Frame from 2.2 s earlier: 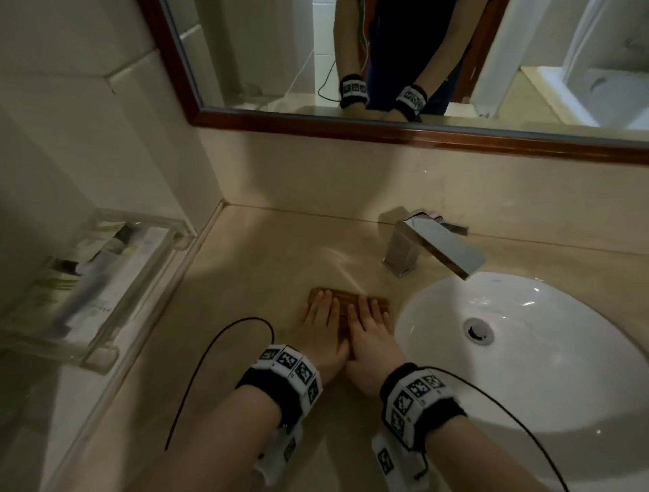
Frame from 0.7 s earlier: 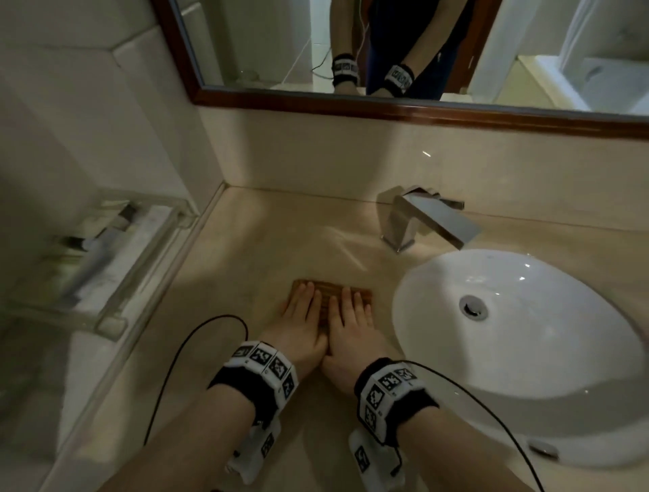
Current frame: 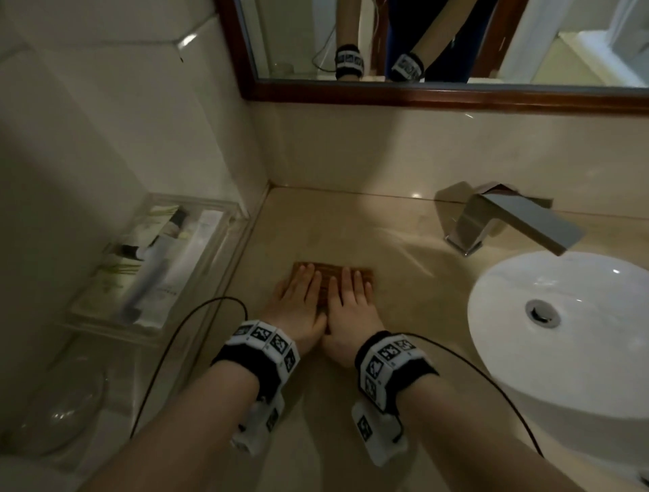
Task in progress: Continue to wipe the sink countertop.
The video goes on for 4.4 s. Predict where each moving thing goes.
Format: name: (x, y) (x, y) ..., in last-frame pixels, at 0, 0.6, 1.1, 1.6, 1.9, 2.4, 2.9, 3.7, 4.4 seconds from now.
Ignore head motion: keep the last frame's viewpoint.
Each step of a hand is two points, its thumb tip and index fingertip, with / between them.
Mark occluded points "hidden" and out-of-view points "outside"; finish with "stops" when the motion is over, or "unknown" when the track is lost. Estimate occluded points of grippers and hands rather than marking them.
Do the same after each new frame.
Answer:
brown cloth: (332, 284) (345, 378) (390, 288) (435, 350) (454, 286) (467, 273) (470, 345) outside outside
left hand: (327, 307)/(316, 271) (342, 453)/(318, 413) (391, 315)/(379, 273) (436, 390)/(423, 333) (456, 316)/(442, 274) (472, 303)/(449, 263) (484, 380)/(452, 325) outside outside/(549, 464)
right hand: (321, 327)/(333, 275) (334, 460)/(347, 378) (383, 332)/(395, 278) (426, 426)/(443, 367) (451, 333)/(459, 281) (467, 312)/(469, 268) (476, 405)/(469, 332) outside outside/(586, 486)

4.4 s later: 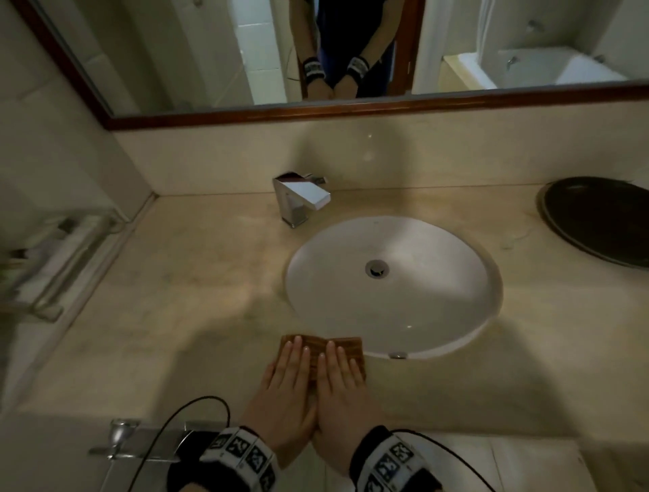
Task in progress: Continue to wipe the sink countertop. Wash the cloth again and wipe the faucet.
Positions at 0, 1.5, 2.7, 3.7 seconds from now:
brown cloth: (319, 358) (334, 244) (335, 221) (410, 199)
left hand: (318, 392)/(304, 346) (309, 246)/(310, 238) (296, 258)/(309, 222) (331, 250)/(332, 212)
right hand: (312, 402)/(329, 357) (341, 239)/(336, 239) (334, 227)/(333, 216) (398, 223)/(400, 200)

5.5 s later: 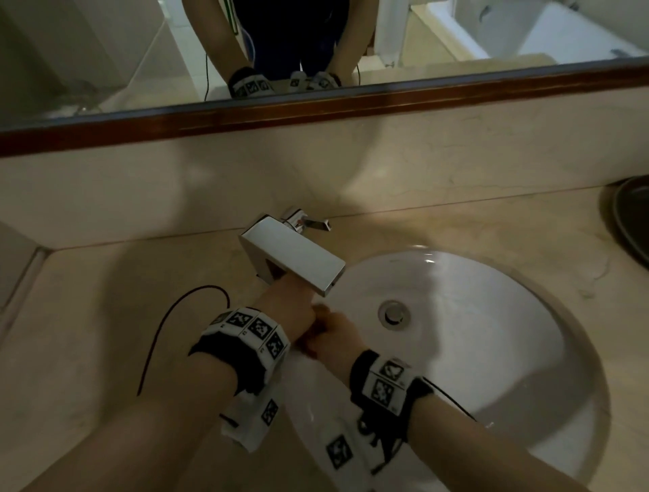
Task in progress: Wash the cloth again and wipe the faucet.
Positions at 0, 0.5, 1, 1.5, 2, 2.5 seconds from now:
brown cloth: (312, 330) (343, 302) (400, 218) (415, 220) (408, 228) (381, 227)
left hand: (303, 293)/(302, 290) (310, 301)/(309, 298) (384, 281)/(365, 227) (415, 241)/(391, 205) (396, 234)/(398, 210) (393, 237)/(373, 203)
right hand: (307, 338)/(299, 332) (348, 308)/(336, 298) (408, 211)/(405, 204) (419, 208)/(413, 207) (411, 219)/(405, 205) (379, 209)/(381, 216)

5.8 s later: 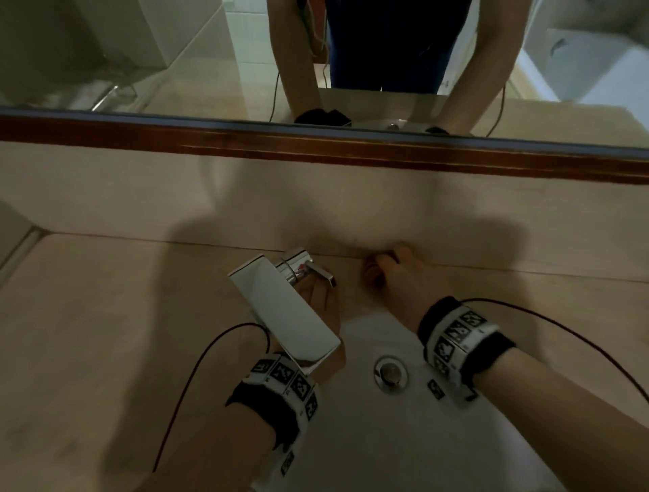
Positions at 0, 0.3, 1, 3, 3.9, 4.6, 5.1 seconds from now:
brown cloth: (373, 271) (347, 272) (412, 275) (328, 263) (323, 397) (347, 416) (348, 417)
chrome faucet lever: (320, 273) (320, 273) (320, 273) (320, 273) (320, 271) (314, 261) (317, 262)
right hand: (385, 277)/(378, 264) (360, 272)/(356, 264) (416, 278)/(416, 279) (326, 269)/(323, 265) (306, 275)/(319, 288) (325, 258)/(325, 265) (327, 260)/(324, 267)

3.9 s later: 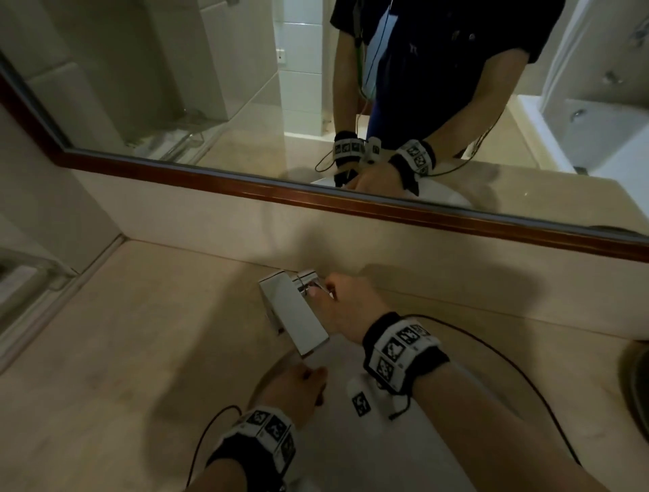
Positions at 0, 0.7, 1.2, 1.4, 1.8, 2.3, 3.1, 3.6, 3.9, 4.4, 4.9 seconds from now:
brown cloth: (314, 385) (331, 402) (331, 401) (330, 402) (323, 394) stops
left hand: (324, 368)/(323, 396) (313, 371)/(317, 362) (315, 366)/(326, 368) (313, 368)/(320, 361) (302, 360)/(315, 348) (297, 368)/(310, 354) (296, 363)/(309, 335) (294, 369)/(310, 337) (295, 370)/(309, 340) (296, 373)/(311, 354) (305, 365)/(309, 344)
right hand: (312, 287)/(321, 299) (328, 278)/(328, 284) stops

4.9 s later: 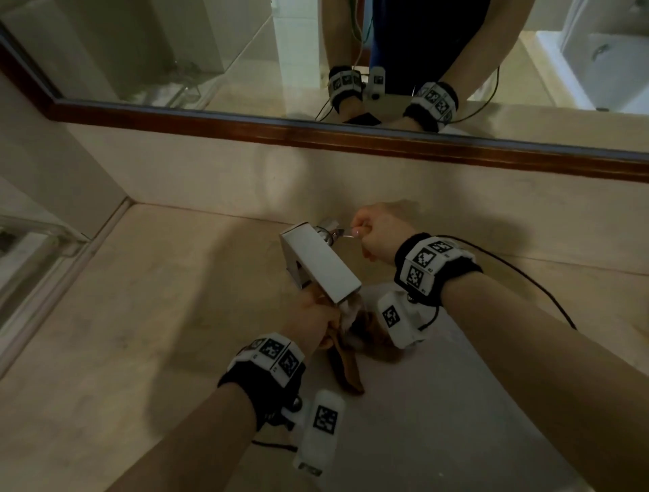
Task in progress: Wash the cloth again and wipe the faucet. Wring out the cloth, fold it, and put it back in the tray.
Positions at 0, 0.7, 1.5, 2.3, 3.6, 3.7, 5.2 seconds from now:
brown cloth: (355, 340) (356, 344) (356, 344) (351, 344) (409, 409) (416, 417) (451, 433)
chrome faucet lever: (348, 235) (348, 241) (350, 240) (347, 240) (360, 257) stops
left hand: (335, 315)/(340, 294) (332, 314)/(342, 309) (325, 324)/(340, 287) (318, 321)/(333, 282) (391, 385)/(429, 370) (382, 380)/(416, 370) (467, 405)/(483, 406)
right hand: (357, 228)/(352, 237) (357, 228)/(353, 238) (354, 228)/(352, 236) (356, 227)/(353, 237) (447, 407)/(436, 389) (470, 406)/(471, 404) (469, 428)/(453, 416)

